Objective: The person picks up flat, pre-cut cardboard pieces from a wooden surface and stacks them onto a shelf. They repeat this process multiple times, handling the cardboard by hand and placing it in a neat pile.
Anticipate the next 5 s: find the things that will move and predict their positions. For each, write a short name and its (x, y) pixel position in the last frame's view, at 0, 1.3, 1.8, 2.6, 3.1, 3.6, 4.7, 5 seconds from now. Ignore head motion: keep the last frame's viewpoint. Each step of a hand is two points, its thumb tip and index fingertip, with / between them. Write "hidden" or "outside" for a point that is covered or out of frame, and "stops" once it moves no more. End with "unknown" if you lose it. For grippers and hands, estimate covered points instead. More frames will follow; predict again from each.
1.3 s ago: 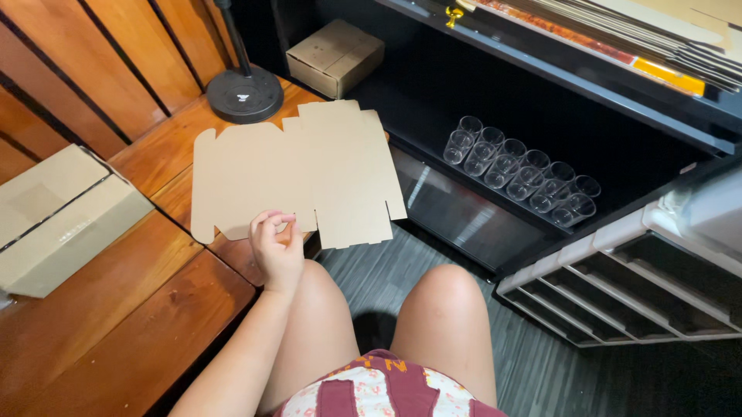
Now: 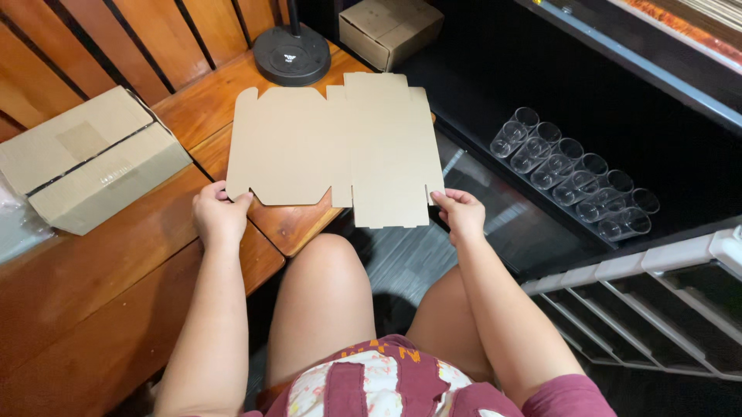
flat pre-cut cardboard box blank: (337, 147) (339, 150) (338, 149) (341, 148) (343, 144) (374, 136) (400, 146) (396, 135)
left hand: (248, 196)/(221, 186) (239, 202)/(221, 198) (235, 191)/(219, 186) (234, 181)/(226, 183) (249, 163)/(230, 154) (351, 150)/(355, 125) (380, 144)/(368, 143) (379, 141)/(363, 134)
right hand: (433, 192)/(442, 192) (438, 194)/(446, 192) (441, 194)/(447, 186) (448, 192)/(449, 184) (439, 195)/(450, 179) (427, 201)/(450, 177) (435, 205)/(451, 175) (439, 204)/(445, 182)

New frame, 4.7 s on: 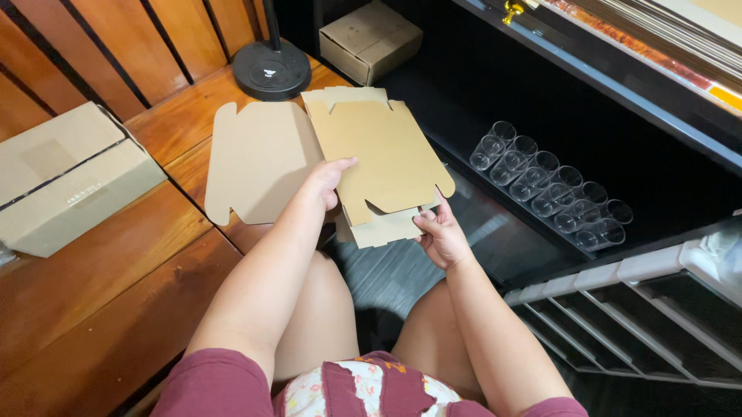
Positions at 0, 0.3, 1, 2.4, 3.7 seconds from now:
flat pre-cut cardboard box blank: (380, 159) (375, 148) (341, 121) outside outside
left hand: (360, 157)/(348, 156) (358, 154)/(343, 147) (330, 144)/(320, 143) outside outside
right hand: (415, 218)/(431, 187) (419, 217)/(425, 195) (408, 200)/(418, 194) outside outside

